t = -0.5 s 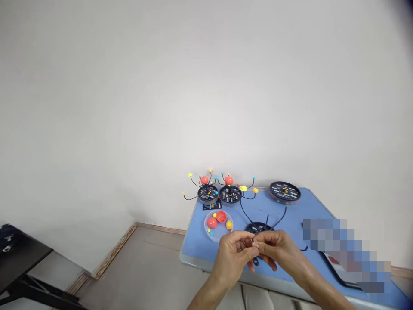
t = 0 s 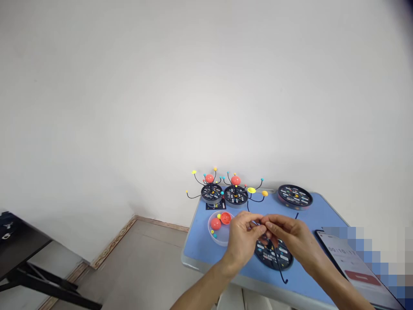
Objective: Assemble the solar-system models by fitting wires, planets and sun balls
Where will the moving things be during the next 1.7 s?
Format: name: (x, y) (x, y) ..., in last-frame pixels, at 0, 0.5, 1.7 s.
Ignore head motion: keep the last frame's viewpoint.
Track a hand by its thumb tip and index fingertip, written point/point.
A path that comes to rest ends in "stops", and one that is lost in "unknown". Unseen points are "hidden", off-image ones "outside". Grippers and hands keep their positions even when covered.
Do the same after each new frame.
left hand: (273, 224)/(270, 221) (274, 212)/(266, 215) (281, 227)/(271, 230)
right hand: (263, 219)/(262, 227) (271, 226)/(271, 228) (277, 233)/(277, 239)

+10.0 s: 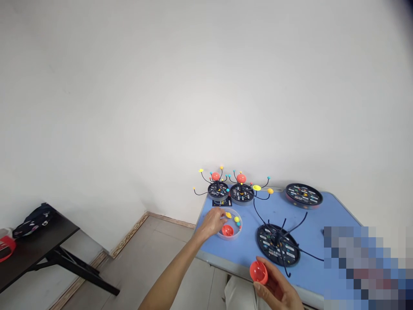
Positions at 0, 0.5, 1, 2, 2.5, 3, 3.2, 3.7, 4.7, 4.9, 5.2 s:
red sun half-shell: hidden (247, 250) (232, 226) stops
yellow ringed planet: (228, 215) (228, 215) (228, 215) (245, 243) (264, 273) (322, 297) (313, 286) (296, 272) (289, 266) (289, 269) (285, 269)
left hand: (225, 221)/(227, 218) (223, 223)/(226, 225) (215, 218)/(218, 216) (227, 213)/(229, 214) (260, 268)/(270, 279) (287, 288)/(291, 291) (292, 282)/(288, 267) (287, 274)/(298, 272) (291, 277)/(302, 287) (292, 277)/(303, 286) (290, 274)/(303, 283)

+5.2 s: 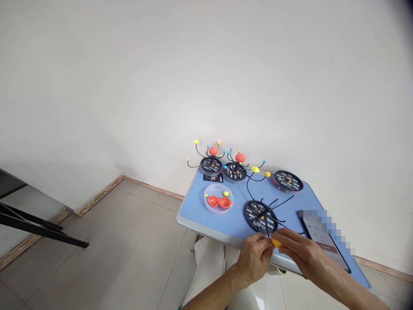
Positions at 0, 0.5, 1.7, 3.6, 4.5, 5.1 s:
yellow ringed planet: (277, 243) (273, 240) (275, 237) stops
lemon-yellow planet ball: (226, 194) (226, 194) (226, 194) (350, 261) (326, 235) (314, 230)
right hand: (279, 245)/(267, 243) (273, 239)/(272, 247) (278, 240)/(270, 227) (357, 261)/(341, 263) (332, 234)/(319, 232) (318, 226)/(308, 230)

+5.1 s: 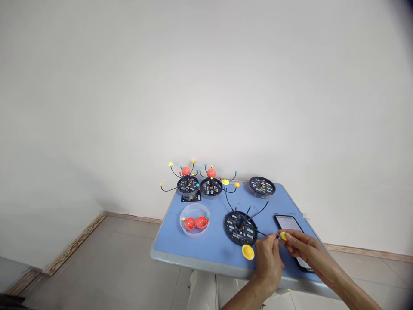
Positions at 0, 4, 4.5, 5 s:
lemon-yellow planet ball: (284, 236) hidden (235, 256) (235, 256)
small turquoise planet ball: hidden hidden (233, 218) (303, 222)
right hand: (284, 232)/(280, 237) (199, 216)/(202, 217) (232, 219)/(230, 217) (305, 223)/(295, 220)

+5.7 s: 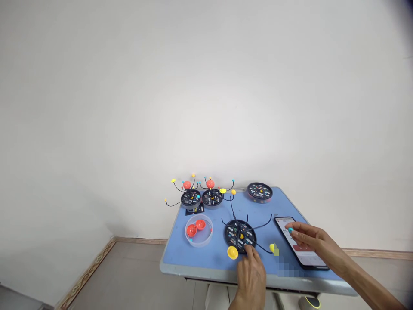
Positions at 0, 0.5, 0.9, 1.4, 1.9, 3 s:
small turquoise planet ball: (290, 230) (294, 232) (289, 234) (288, 241) (278, 251) (272, 256)
left hand: (247, 262)/(251, 247) (239, 263)/(245, 259) (226, 253)/(235, 251) (215, 261)/(227, 244) (266, 270)/(269, 257) (270, 262)/(279, 263)
right hand: (289, 229)/(285, 229) (291, 230)/(287, 230) (288, 234)/(284, 234) (288, 240)/(282, 238) (278, 251)/(274, 249) (270, 253)/(268, 258)

